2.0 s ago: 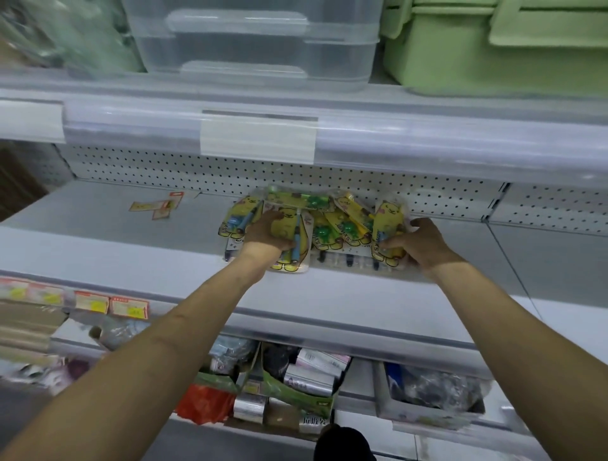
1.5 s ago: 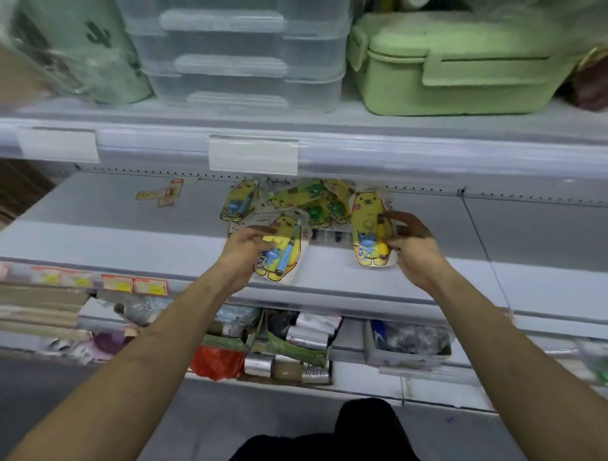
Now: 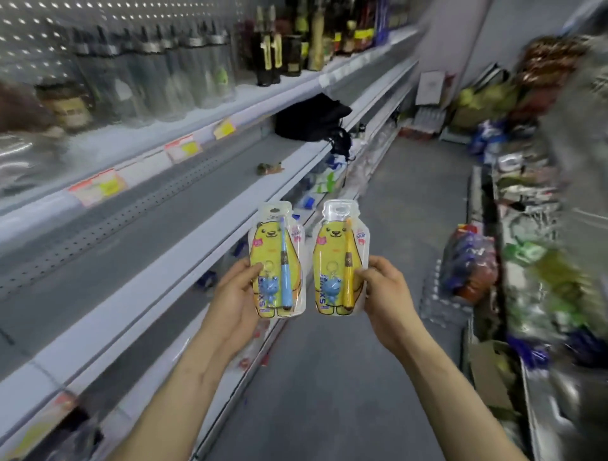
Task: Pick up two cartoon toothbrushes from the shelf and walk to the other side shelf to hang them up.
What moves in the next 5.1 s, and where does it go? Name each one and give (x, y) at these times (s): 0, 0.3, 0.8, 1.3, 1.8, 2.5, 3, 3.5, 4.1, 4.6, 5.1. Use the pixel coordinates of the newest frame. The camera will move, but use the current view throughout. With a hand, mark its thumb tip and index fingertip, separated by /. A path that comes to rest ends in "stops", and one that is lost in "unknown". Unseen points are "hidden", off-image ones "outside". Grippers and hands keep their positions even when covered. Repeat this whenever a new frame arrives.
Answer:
blue toothbrush in bear pack with blue frog charm: (276, 261) (363, 203) (446, 118) (543, 86) (569, 70) (602, 61) outside outside outside outside outside
yellow toothbrush in bear pack with blue frog charm: (339, 259) (411, 207) (490, 132) (591, 95) outside outside outside outside outside outside outside
left hand: (263, 268)/(272, 261) (352, 205)/(358, 200) (437, 114)/(442, 114) (534, 81)/(542, 83) (561, 67)/(569, 68) (596, 56)/(603, 60) outside outside outside outside outside
right hand: (361, 275)/(351, 264) (427, 219)/(418, 211) (499, 133)/(494, 130) (600, 94)/(597, 91) outside outside outside outside outside outside outside

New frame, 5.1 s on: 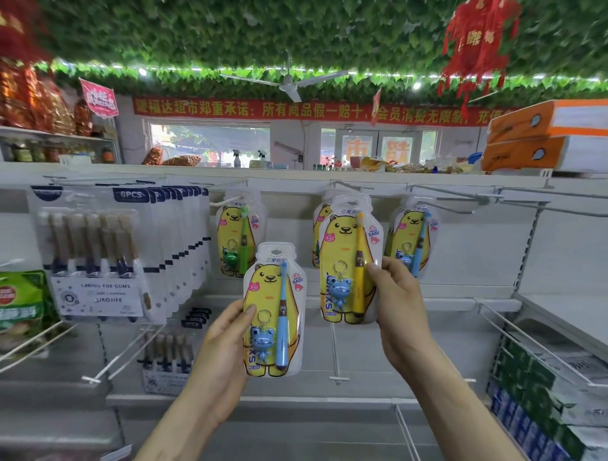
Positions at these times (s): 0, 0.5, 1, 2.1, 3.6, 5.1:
blue toothbrush in bear pack with blue frog charm: (274, 311) (238, 321) (221, 326) (406, 310) (481, 275) (417, 239)
yellow toothbrush in bear pack with blue frog charm: (350, 259) (333, 237) (334, 233) hidden hidden hidden
left hand: (260, 310)/(268, 302) (222, 320)/(232, 315) (205, 326)/(216, 319) (383, 305)/(394, 304) (449, 260)/(456, 268) (405, 262)/(398, 265)
right hand: (373, 263)/(364, 262) (348, 243)/(340, 248) (352, 259)/(352, 267) (442, 298)/(430, 296) (511, 258)/(500, 257) (462, 263)/(460, 265)

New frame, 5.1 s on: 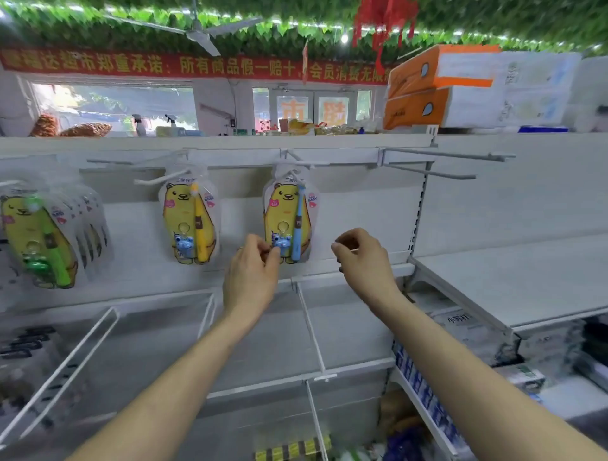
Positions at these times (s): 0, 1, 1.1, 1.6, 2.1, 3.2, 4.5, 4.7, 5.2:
left hand: (276, 246)/(270, 251) outside outside outside unknown
right hand: (337, 242)/(337, 243) outside outside unknown

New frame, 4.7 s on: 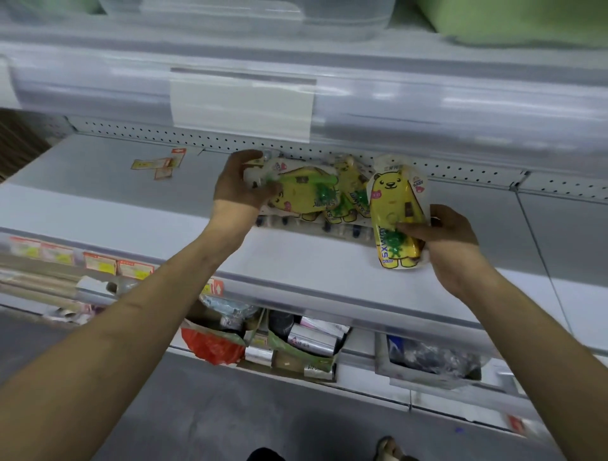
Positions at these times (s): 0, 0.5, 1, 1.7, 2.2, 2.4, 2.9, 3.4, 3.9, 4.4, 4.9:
green toothbrush in bear pack with green frog charm: (297, 189) (309, 232) (363, 233) outside hidden hidden hidden hidden hidden hidden hidden
yellow toothbrush in bear pack with green frog charm: (397, 214) (403, 233) (459, 262) outside hidden hidden hidden hidden hidden hidden hidden
left hand: (279, 189)/(261, 160) (307, 216)/(305, 201) (351, 245)/(355, 233) outside unknown
right hand: (395, 227)/(405, 213) (406, 247)/(411, 235) (473, 277)/(470, 268) outside unknown

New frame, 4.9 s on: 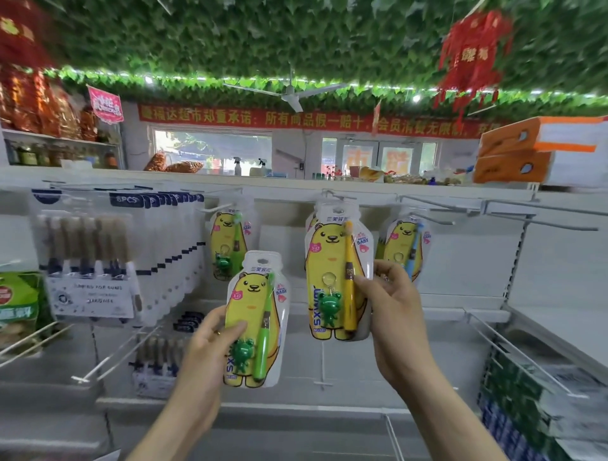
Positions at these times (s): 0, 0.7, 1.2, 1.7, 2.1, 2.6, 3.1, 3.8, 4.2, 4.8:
green toothbrush in bear pack with green frog charm: (256, 320) (255, 315) (228, 314) (233, 319) (292, 313) (271, 294) (208, 277) (225, 262) (238, 241) (236, 250)
yellow toothbrush in bear pack with green frog charm: (338, 272) (342, 273) (328, 246) (325, 242) stops
left hand: (244, 323)/(247, 309) (245, 320)/(248, 305) (216, 319)/(220, 305) (219, 327)/(222, 313) (273, 320)/(279, 310) (243, 287)/(253, 284) (166, 259)/(178, 266) (188, 245)/(192, 249) (208, 237)/(208, 240) (219, 261)/(212, 262)
right hand: (360, 274)/(362, 266) (363, 270)/(365, 264) (341, 254)/(338, 256) (353, 271)/(359, 269) (324, 297)/(316, 289) (289, 286)/(282, 283) (217, 258)/(207, 261) (225, 246)/(230, 250) (242, 236)/(247, 246) (252, 264)/(261, 260)

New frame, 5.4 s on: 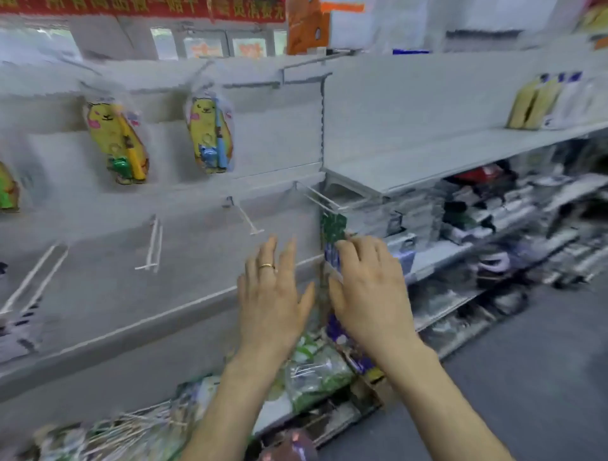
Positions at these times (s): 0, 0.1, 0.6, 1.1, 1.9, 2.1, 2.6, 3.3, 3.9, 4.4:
left hand: (311, 287)/(290, 246) (379, 305)/(362, 258) outside outside outside outside outside outside outside outside
right hand: (337, 281)/(342, 254) (409, 302)/(416, 271) outside outside outside outside outside outside outside outside

